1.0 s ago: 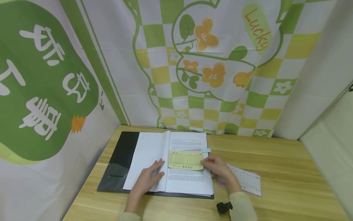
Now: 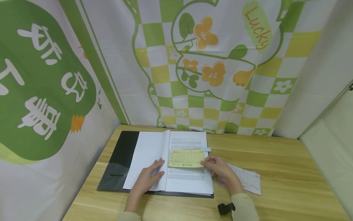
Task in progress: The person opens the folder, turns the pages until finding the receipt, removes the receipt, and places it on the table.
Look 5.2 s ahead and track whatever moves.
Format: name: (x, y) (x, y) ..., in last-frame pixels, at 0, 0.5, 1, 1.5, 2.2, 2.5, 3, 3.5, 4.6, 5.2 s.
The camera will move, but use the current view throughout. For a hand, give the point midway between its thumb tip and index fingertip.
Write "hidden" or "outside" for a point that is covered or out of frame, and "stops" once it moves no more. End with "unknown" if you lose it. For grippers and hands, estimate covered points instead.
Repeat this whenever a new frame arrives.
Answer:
yellow receipt: (186, 158) (188, 156) (195, 157) (202, 159) (213, 161) (220, 165) (228, 171) (233, 174) (234, 176) (234, 177)
right hand: (204, 162) (206, 161) (213, 163) (221, 163) (232, 167) (239, 172) (247, 178) (253, 181) (253, 185) (253, 186)

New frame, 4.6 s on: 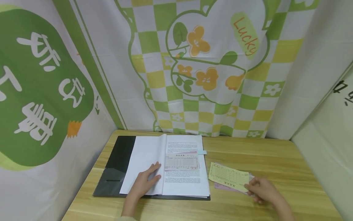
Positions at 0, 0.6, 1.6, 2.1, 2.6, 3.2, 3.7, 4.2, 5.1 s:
right hand: (248, 185) (248, 187) (248, 185) (244, 179) (238, 176) (227, 168) (217, 164) (210, 164) (203, 161)

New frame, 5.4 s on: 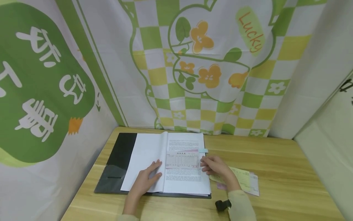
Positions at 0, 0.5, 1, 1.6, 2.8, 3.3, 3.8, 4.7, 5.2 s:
white receipt: (183, 160) (183, 160) (183, 160) (183, 159) (192, 157) (195, 158) (199, 161) (221, 158) (231, 160)
right hand: (204, 160) (203, 160) (200, 161) (199, 164) (208, 162) (213, 162) (217, 163) (239, 165) (249, 167)

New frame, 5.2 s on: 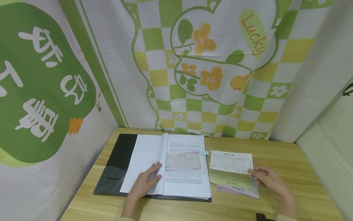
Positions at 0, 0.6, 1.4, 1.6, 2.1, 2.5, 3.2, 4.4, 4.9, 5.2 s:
white receipt: (232, 163) (234, 169) (233, 174) (233, 173) (234, 175) stops
right hand: (250, 170) (253, 176) (253, 180) (252, 180) (254, 182) (255, 184) (255, 183) (262, 174) (259, 173) (256, 168)

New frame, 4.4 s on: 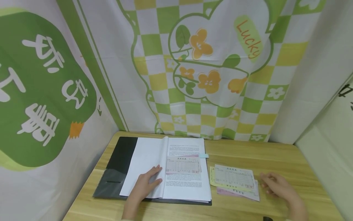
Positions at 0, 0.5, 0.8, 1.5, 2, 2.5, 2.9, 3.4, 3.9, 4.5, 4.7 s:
right hand: (262, 176) (258, 175) (255, 170) (241, 168) (232, 167) (219, 167) (211, 167) (207, 162) (205, 159) (203, 159) (202, 161)

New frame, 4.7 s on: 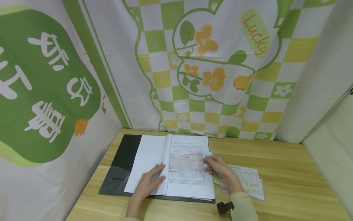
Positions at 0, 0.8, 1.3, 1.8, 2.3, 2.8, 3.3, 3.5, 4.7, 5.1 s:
white receipt: (186, 163) (187, 164) (187, 164) (189, 162) (192, 161) (196, 161) (200, 163) (202, 162) (219, 169) (225, 169)
right hand: (206, 159) (203, 164) (203, 167) (205, 165) (210, 164) (214, 164) (217, 166) (218, 166) (238, 171) (245, 172)

